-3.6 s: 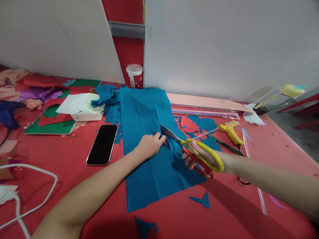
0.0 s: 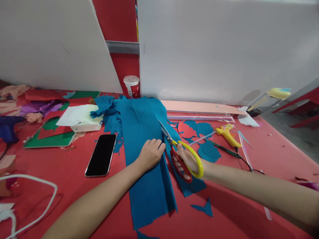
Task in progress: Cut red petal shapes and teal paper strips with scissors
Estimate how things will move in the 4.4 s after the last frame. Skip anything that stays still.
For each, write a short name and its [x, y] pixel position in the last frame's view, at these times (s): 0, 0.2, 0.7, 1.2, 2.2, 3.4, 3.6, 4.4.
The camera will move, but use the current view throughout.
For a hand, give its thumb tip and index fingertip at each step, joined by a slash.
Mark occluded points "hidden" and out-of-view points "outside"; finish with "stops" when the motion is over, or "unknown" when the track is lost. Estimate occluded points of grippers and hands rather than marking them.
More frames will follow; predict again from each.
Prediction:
scissors with yellow and red handles: hidden [180, 150] [182, 152] [183, 152] [187, 150] [175, 138] [174, 138] [172, 138]

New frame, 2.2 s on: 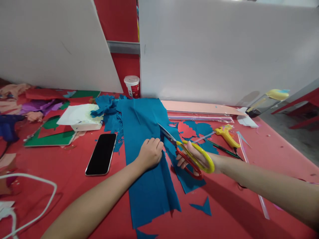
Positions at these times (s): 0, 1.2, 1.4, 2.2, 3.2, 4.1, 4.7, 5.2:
scissors with yellow and red handles: [186, 150] [175, 137] [174, 137] [172, 138] [175, 136] [180, 140] [184, 144] [200, 141]
left hand: [160, 149]/[160, 148] [160, 149]/[160, 149] [160, 149]/[160, 149] [162, 149]/[161, 149] [161, 149]/[161, 149] [161, 152]/[159, 138] [158, 148]/[157, 135] [157, 144]/[159, 135]
right hand: [183, 141]/[178, 160] [175, 127]/[170, 149] [175, 126]/[170, 149] [173, 127]/[169, 149] [170, 129]/[174, 146] [174, 136]/[180, 149] [176, 139]/[187, 153] [194, 145]/[209, 150]

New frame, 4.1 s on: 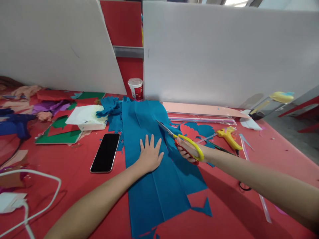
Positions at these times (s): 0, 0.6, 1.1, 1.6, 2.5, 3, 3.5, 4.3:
scissors with yellow and red handles: [181, 141] [185, 145] [201, 142] [219, 142] [198, 139] [189, 135] [184, 130] [187, 134]
long teal paper strip: [186, 169] [186, 169] [186, 169] [186, 169] [195, 157] [199, 158] [200, 157] [192, 159]
left hand: [162, 152]/[161, 139] [160, 148]/[159, 136] [158, 145]/[160, 135] [168, 143]/[171, 136] [184, 157]/[182, 151] [187, 160]/[186, 153] [188, 162]/[186, 156] [192, 166]/[191, 158]
right hand: [175, 136]/[182, 149] [178, 140]/[188, 153] [195, 146]/[209, 151] [212, 141]/[216, 151] [187, 135]/[202, 147] [179, 128]/[193, 144] [175, 120]/[187, 141] [179, 122]/[190, 148]

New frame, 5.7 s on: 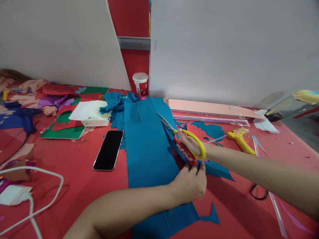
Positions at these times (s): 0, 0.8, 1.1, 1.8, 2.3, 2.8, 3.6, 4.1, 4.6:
scissors with yellow and red handles: hidden [179, 138] [181, 136] [187, 134] [180, 128] [176, 126] hidden hidden [174, 126]

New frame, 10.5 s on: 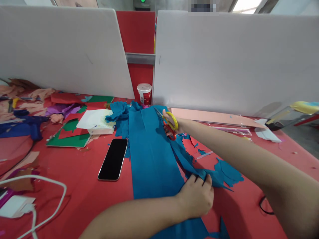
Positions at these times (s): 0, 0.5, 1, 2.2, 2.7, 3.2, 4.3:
scissors with yellow and red handles: hidden [166, 122] [166, 121] [165, 118] [182, 113] [206, 142] [204, 154]
long teal paper strip: [184, 158] [184, 158] [184, 158] [184, 157] [180, 150] [178, 148] [152, 164]
left hand: [212, 197]/[211, 184] [211, 196]/[211, 184] [212, 196]/[211, 184] [212, 196]/[211, 185] [211, 196]/[209, 184] [213, 195]/[214, 184] [144, 135]/[141, 131]

